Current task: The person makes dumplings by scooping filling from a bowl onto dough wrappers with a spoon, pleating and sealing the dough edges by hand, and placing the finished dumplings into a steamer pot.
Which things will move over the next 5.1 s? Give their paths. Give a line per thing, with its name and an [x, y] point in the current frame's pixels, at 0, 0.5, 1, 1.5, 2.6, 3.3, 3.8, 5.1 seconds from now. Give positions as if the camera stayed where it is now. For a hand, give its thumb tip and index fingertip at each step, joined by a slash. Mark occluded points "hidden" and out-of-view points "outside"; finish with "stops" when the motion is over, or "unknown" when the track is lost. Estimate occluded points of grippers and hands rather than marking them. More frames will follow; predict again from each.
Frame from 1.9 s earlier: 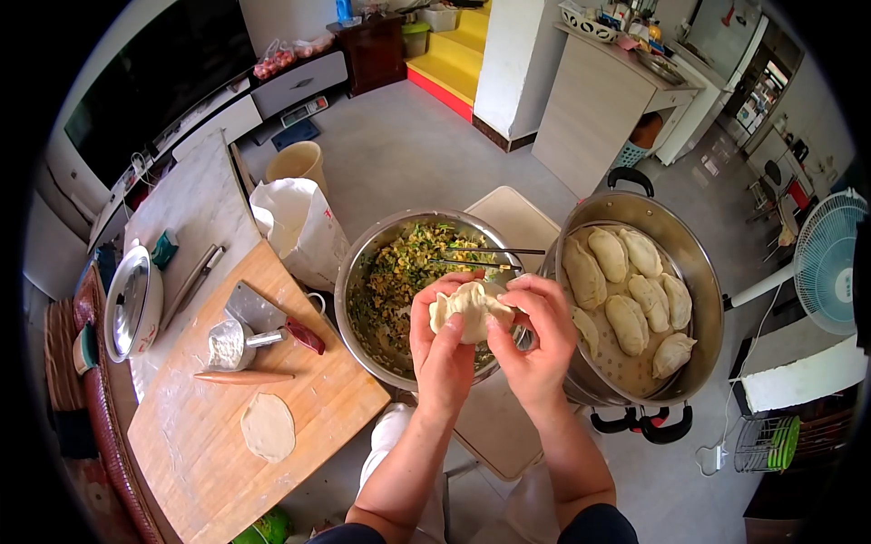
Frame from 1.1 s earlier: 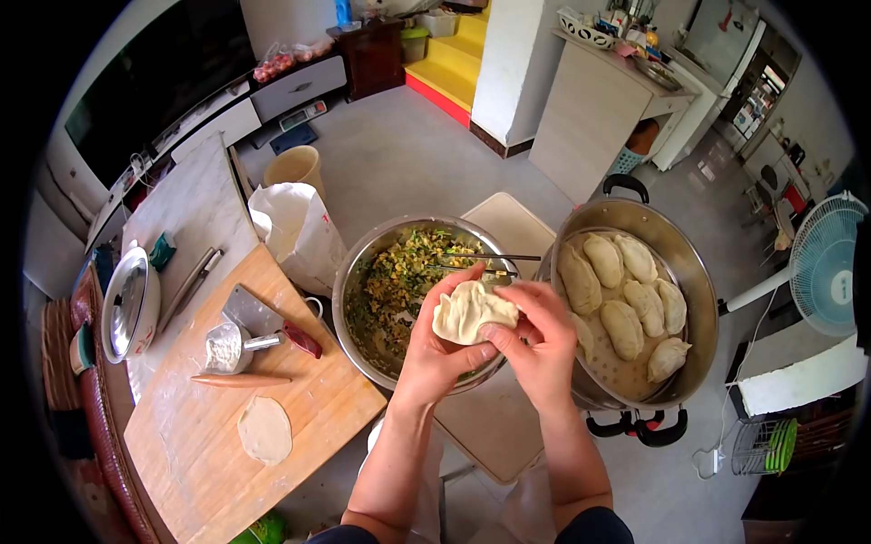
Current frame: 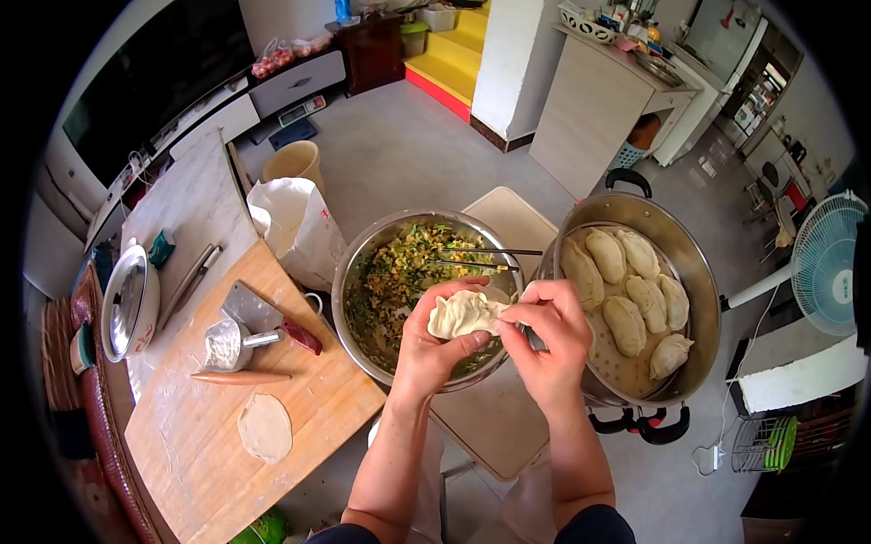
pleated dumpling: [465, 316] [466, 317] [472, 320] [474, 324] [472, 320] [472, 324] [581, 397] [287, 402]
left hand: [490, 337]/[471, 289] [492, 336]/[474, 293] [496, 340]/[483, 295] [500, 343]/[486, 300] [499, 343]/[474, 285] [492, 349]/[471, 294] [562, 411]/[599, 368] [197, 466]/[194, 454]
right hand: [501, 326]/[510, 315] [501, 324]/[511, 315] [505, 319]/[511, 304] [497, 324]/[505, 304] [509, 321]/[512, 301] [494, 333]/[499, 293] [556, 425]/[581, 318] [284, 410]/[285, 388]

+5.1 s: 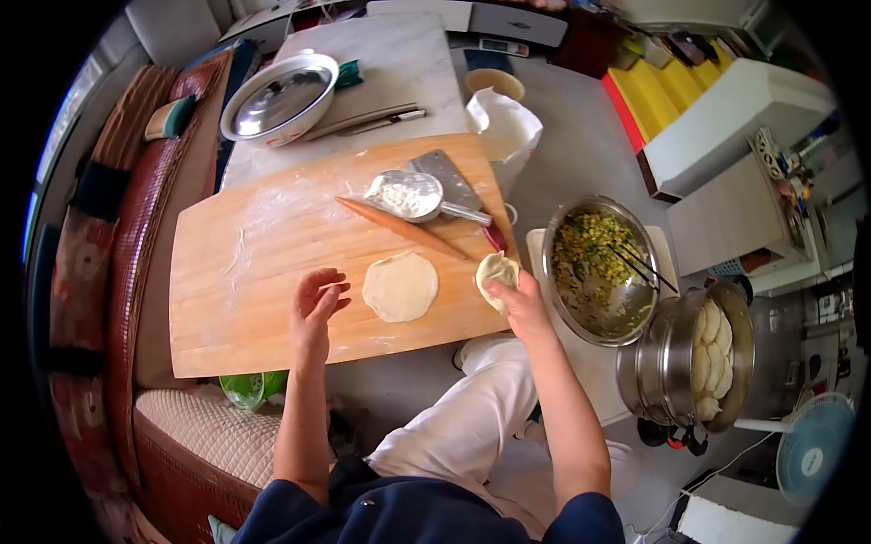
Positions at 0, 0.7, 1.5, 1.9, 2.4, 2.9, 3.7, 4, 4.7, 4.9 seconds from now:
pleated dumpling: [495, 279] [458, 294] [706, 366] [703, 390] [700, 396] [693, 392] [688, 401] stops
left hand: [334, 286]/[334, 272] [363, 291]/[364, 279] [559, 321]/[564, 308] [615, 332]/[617, 321] [603, 321]/[607, 312] [609, 321]/[618, 321] [600, 319]/[608, 319] [599, 318]/[606, 320] [602, 329]/[610, 329] [594, 341]/[603, 340]
right hand: [487, 283]/[489, 266] [458, 303]/[460, 286] [698, 376]/[700, 346] [700, 399]/[703, 379] [712, 407]/[716, 391] [694, 407]/[701, 403] [730, 377]/[732, 378] [703, 386]/[714, 374] [744, 408]/[755, 399] [729, 464]/[730, 466]

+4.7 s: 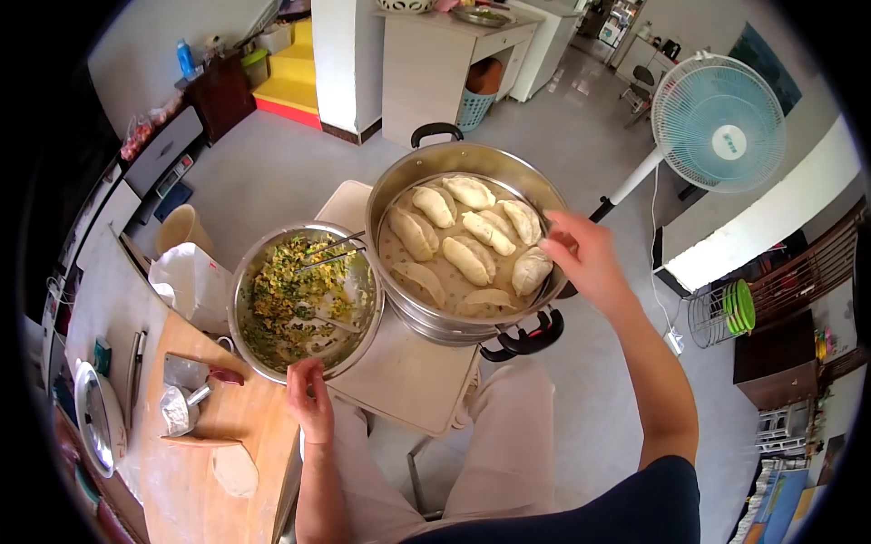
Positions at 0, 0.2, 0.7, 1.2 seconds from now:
left hand: [314, 372]/[317, 366] [299, 404]/[299, 398] [366, 424]/[373, 416] [380, 402]/[390, 391]
right hand: [544, 244]/[549, 217] [607, 307]/[611, 305] [605, 317]/[608, 312] [540, 248]/[544, 245]

